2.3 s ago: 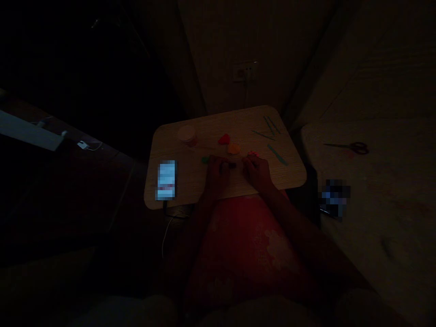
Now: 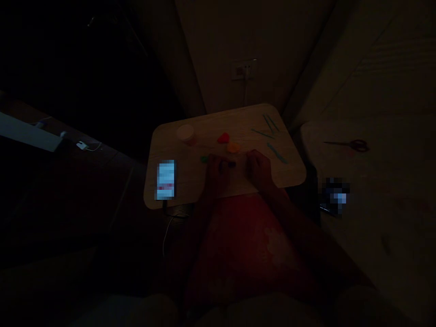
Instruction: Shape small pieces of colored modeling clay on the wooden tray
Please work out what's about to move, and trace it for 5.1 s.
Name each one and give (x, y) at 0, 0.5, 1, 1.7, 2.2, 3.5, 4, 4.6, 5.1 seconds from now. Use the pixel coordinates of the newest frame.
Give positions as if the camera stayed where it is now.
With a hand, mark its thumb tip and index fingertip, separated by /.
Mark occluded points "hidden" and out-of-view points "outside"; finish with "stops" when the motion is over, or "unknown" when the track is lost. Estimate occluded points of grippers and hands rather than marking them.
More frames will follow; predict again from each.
right hand: (248, 152)/(250, 166) (243, 156)/(244, 158) (249, 152)/(245, 161) (239, 160)/(239, 159) (244, 156)/(240, 155) (250, 152)/(246, 164) (240, 159)/(237, 160) (243, 157)/(242, 156) (244, 154)/(249, 163)

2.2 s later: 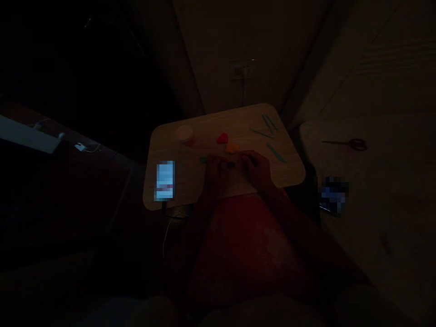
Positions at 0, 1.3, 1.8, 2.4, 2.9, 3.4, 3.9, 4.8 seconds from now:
right hand: (243, 156)/(239, 155) (249, 152)/(245, 164) (239, 159)/(236, 161) (242, 157)/(241, 156) (244, 154)/(248, 164) (241, 159)/(241, 156) (245, 154)/(242, 164) (244, 155)/(245, 157)

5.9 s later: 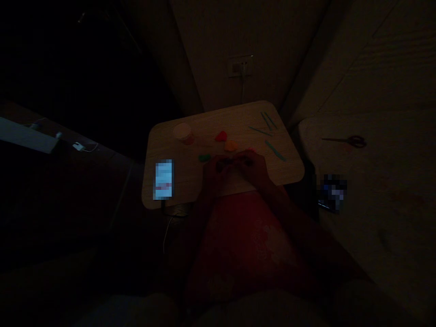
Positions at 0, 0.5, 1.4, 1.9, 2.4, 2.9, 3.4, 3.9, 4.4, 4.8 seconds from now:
left hand: (230, 165)/(228, 159) (230, 165)/(230, 157) (226, 164)/(226, 160) (221, 163)/(217, 158) (227, 160)/(221, 160) (231, 163)/(225, 169) (231, 164)/(229, 172) (217, 156)/(216, 167) (222, 158)/(218, 168) (221, 159)/(218, 168)
right hand: (236, 161)/(233, 159) (236, 160)/(233, 159) (234, 161)/(233, 158) (233, 165)/(232, 162) (228, 169)/(229, 156) (228, 171)/(226, 166) (229, 169)/(227, 170) (239, 158)/(233, 156) (236, 160)/(238, 163) (242, 155)/(239, 161)

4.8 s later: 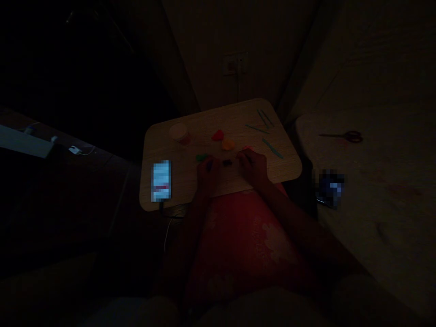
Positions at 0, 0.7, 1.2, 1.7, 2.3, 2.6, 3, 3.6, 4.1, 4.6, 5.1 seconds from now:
right hand: (239, 154)/(236, 160) (245, 153)/(234, 150) (239, 155)/(232, 152) (241, 153)/(234, 149) (241, 152)/(237, 155) (244, 151)/(237, 148) (237, 154)/(244, 159) (244, 151)/(237, 148) (239, 153)/(246, 161) (245, 150)/(238, 147) (244, 149)/(244, 162)

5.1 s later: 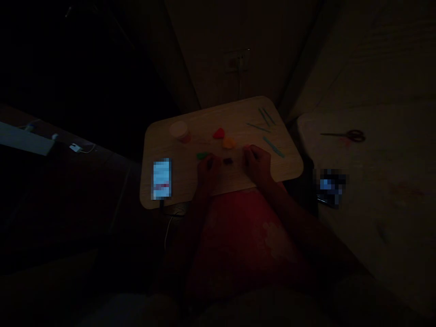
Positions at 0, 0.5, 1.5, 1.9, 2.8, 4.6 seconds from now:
right hand: (244, 147)/(244, 160) (244, 148)/(239, 149) (242, 149)/(244, 152) (248, 145)/(243, 150) (245, 147)/(239, 145) (255, 143)/(249, 151)

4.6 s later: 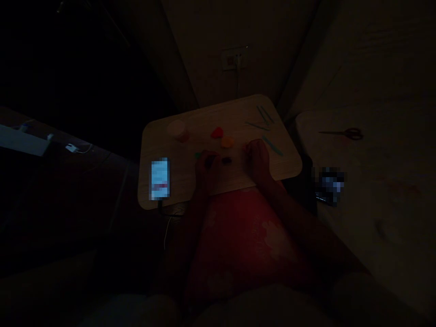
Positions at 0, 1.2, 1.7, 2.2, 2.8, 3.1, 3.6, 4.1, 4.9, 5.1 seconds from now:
right hand: (254, 142)/(248, 150) (244, 147)/(239, 145) (241, 148)/(240, 154) (242, 148)/(241, 143) (236, 152)/(240, 152) (242, 148)/(238, 152) (236, 152)/(237, 149) (236, 152)/(239, 148) (235, 151)/(238, 155) (239, 150)/(235, 149)

